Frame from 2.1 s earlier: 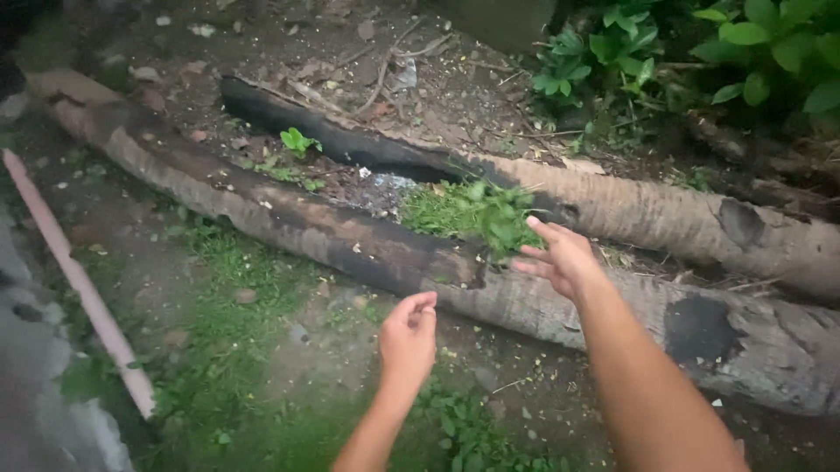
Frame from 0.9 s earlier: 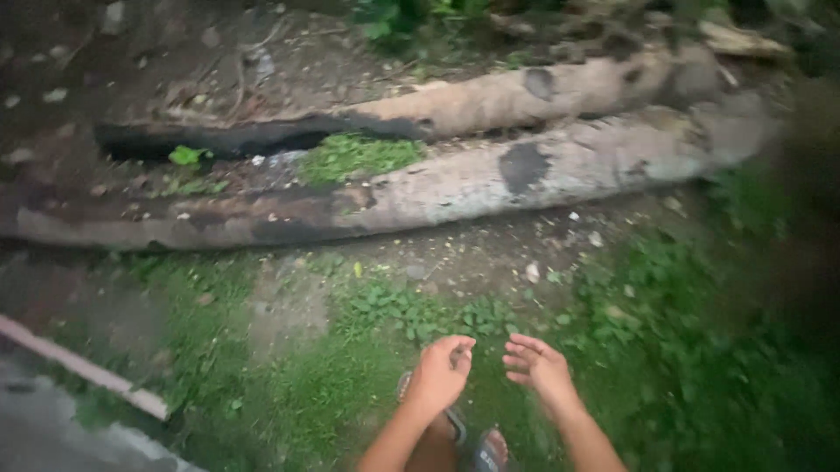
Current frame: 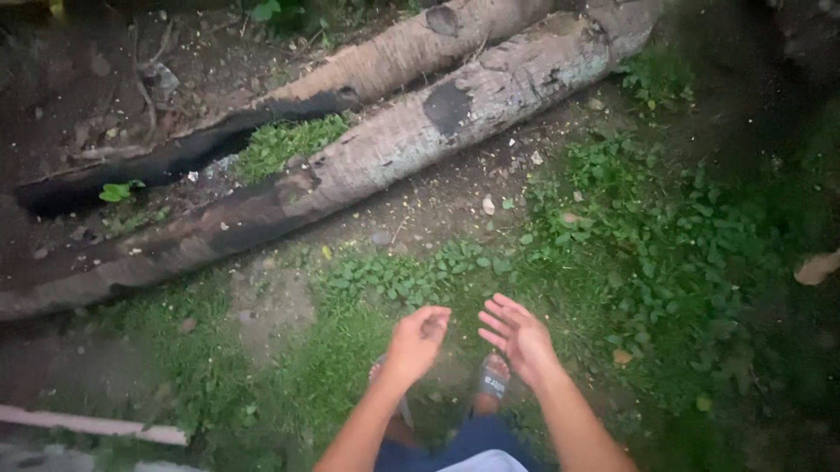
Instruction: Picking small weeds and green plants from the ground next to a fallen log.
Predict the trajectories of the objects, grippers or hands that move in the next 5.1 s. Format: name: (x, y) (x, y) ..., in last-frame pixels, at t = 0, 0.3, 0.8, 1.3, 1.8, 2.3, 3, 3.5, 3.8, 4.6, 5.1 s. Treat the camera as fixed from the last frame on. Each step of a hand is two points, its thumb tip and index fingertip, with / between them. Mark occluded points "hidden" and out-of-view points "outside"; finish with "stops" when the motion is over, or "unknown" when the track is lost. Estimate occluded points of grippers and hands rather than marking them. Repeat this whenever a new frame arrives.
bunch of broad-leaf weed stems: hidden hidden hidden hidden hidden (500, 267) (500, 267) (487, 300) stops
left hand: (442, 322)/(447, 312) (372, 307)/(378, 298) (354, 304)/(363, 297) (387, 291)/(396, 282) (389, 280)/(396, 275) (396, 275)/(401, 273) (471, 284)/(478, 283) (480, 278)/(486, 277) (497, 280)/(502, 279) (498, 293)/(493, 294) (496, 292)/(496, 294)
right hand: (507, 308)/(496, 296) (476, 307)/(469, 299) (442, 310)/(438, 300) (473, 300)/(467, 294) (476, 299)/(470, 292) (453, 304)/(450, 298) (519, 299)/(517, 297) (500, 302)/(496, 303) (499, 298)/(494, 297) stops

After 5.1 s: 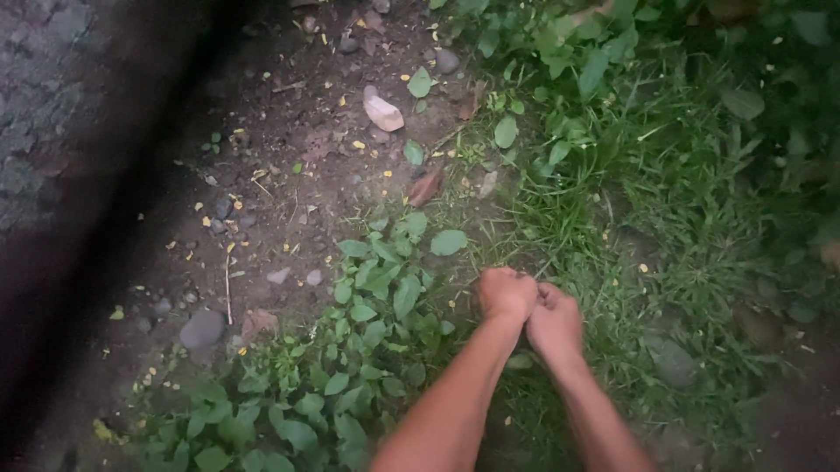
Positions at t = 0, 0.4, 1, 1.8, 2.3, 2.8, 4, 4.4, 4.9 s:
bunch of broad-leaf weed stems: (524, 321) (511, 331) (298, 357) (320, 330) (317, 350) (320, 350) (283, 345) stops
left hand: (522, 282)/(523, 284) (510, 295)/(511, 305) (332, 306)/(329, 319) (350, 289)/(358, 300) (345, 304)/(357, 318) (354, 309)/(371, 300) (318, 295)/(331, 312) stops
right hand: (528, 296)/(521, 291) (517, 323)/(507, 321) (457, 276)/(456, 278) (415, 261)/(421, 275) (408, 276)/(414, 282) (355, 315)/(361, 303) (403, 242)/(398, 255) (384, 247)/(386, 261) (388, 255)/(379, 258)

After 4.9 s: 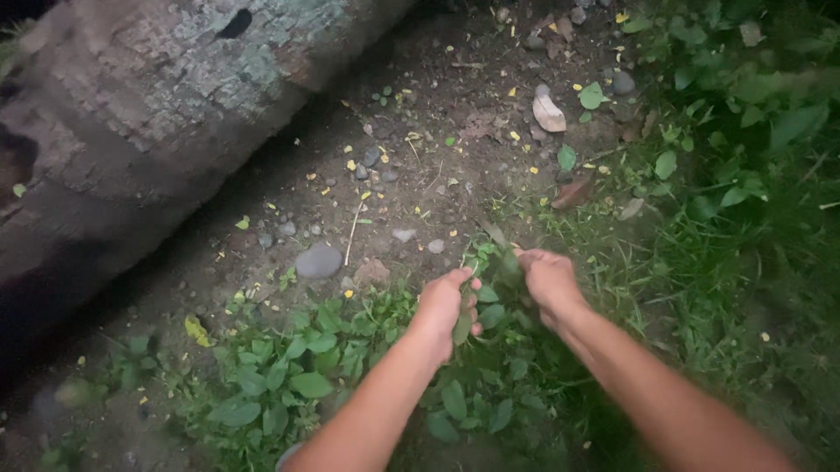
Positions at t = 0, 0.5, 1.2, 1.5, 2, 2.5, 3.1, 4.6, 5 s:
bunch of broad-leaf weed stems: (466, 304) (504, 276) (411, 259) (417, 286) (452, 334) (444, 338) (437, 341) (421, 316) (431, 287)
left hand: (466, 269)/(474, 286) (500, 241)/(509, 253) (407, 233)/(414, 248) (414, 265)/(412, 287) (451, 311)/(451, 334) (435, 311)/(439, 328) (450, 325)/(455, 330) (419, 290)/(425, 303) (427, 259)/(449, 263)
right hand: (520, 255)/(509, 257) (549, 225)/(523, 221) (530, 234)/(521, 229) (493, 275)/(511, 298) (508, 295)/(526, 302) (508, 286)/(528, 299) (447, 354)/(445, 327) (491, 270)/(478, 256) (467, 294)/(429, 254)

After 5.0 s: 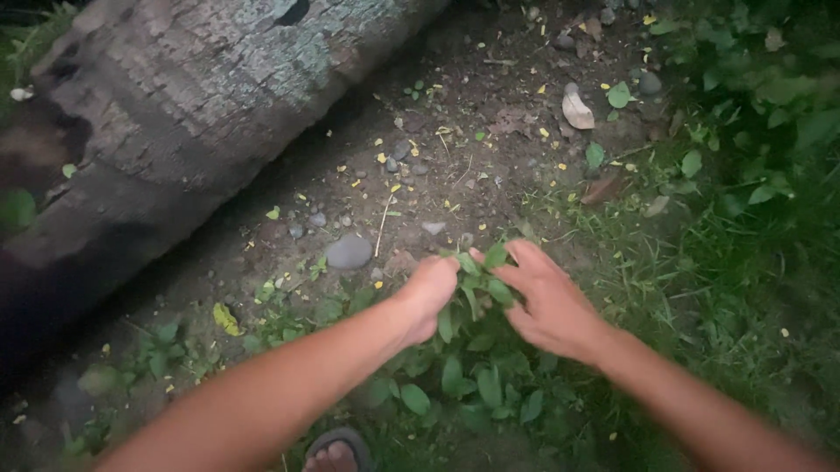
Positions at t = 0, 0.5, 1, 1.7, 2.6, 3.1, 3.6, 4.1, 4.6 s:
bunch of broad-leaf weed stems: (470, 288) (455, 304) (460, 319) (473, 326) (475, 305) (474, 310) (479, 308) (487, 311) (486, 311)
left hand: (463, 259)/(486, 264) (443, 278)/(425, 277) (454, 295)/(427, 286) (463, 307)/(442, 304) (475, 280)/(454, 289) (477, 286)/(456, 293) (482, 285)/(476, 300) (487, 288)/(482, 301) (488, 292)/(473, 304)
right hand: (509, 297)/(473, 255) (509, 308)/(518, 293) (506, 298)/(513, 294) (524, 309)/(526, 301) (545, 292)/(547, 272) (529, 288)/(536, 280) (538, 282)/(542, 275) (534, 274)/(546, 247) (542, 269)/(544, 260)

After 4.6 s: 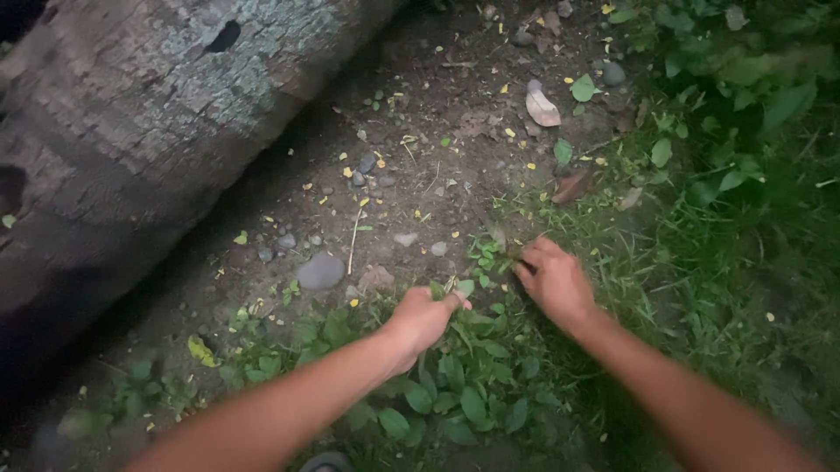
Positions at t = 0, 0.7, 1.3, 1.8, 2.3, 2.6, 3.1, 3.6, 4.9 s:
tuft of small weeds and grass: (487, 256) (487, 256) (483, 261) (486, 262) (481, 255) (480, 262) (502, 249) (488, 245) (491, 273)
left hand: (462, 296)/(451, 310) (453, 293)/(436, 300) (452, 297)/(424, 297) (449, 293)/(445, 305) (456, 296)/(428, 299) (451, 295)/(428, 298) (452, 297)/(439, 307) (453, 297)/(450, 310) (451, 298)/(442, 312)
right hand: (518, 268)/(520, 259) (516, 275)/(525, 269) (496, 283)/(502, 274) (501, 282)/(503, 272) (496, 271)/(497, 258) (493, 279)/(492, 270) (510, 267)/(518, 256) (502, 258)/(502, 244) (497, 284)/(492, 269)

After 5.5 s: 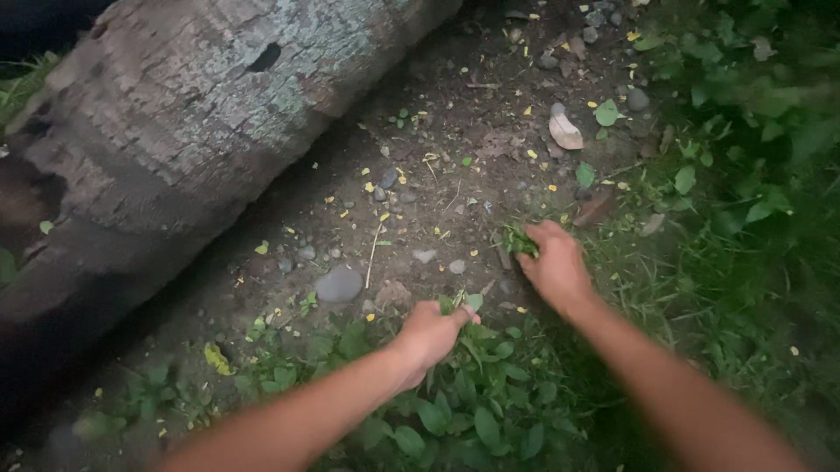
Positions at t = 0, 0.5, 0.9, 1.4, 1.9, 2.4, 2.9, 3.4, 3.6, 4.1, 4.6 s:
tuft of small weeds and grass: (518, 241) (516, 240) (518, 247) (552, 261) (557, 241) (554, 234) (552, 251) (555, 224) (555, 226) (548, 225) (559, 249)
right hand: (522, 258)/(525, 229) (522, 261)/(516, 222) (530, 259)/(522, 238) (556, 275)/(558, 250) (563, 256)/(563, 238) (563, 243)/(566, 235) (559, 265)/(553, 253) (553, 236)/(564, 215) (562, 242)/(566, 219) (560, 242)/(562, 217) (565, 267)/(559, 236)

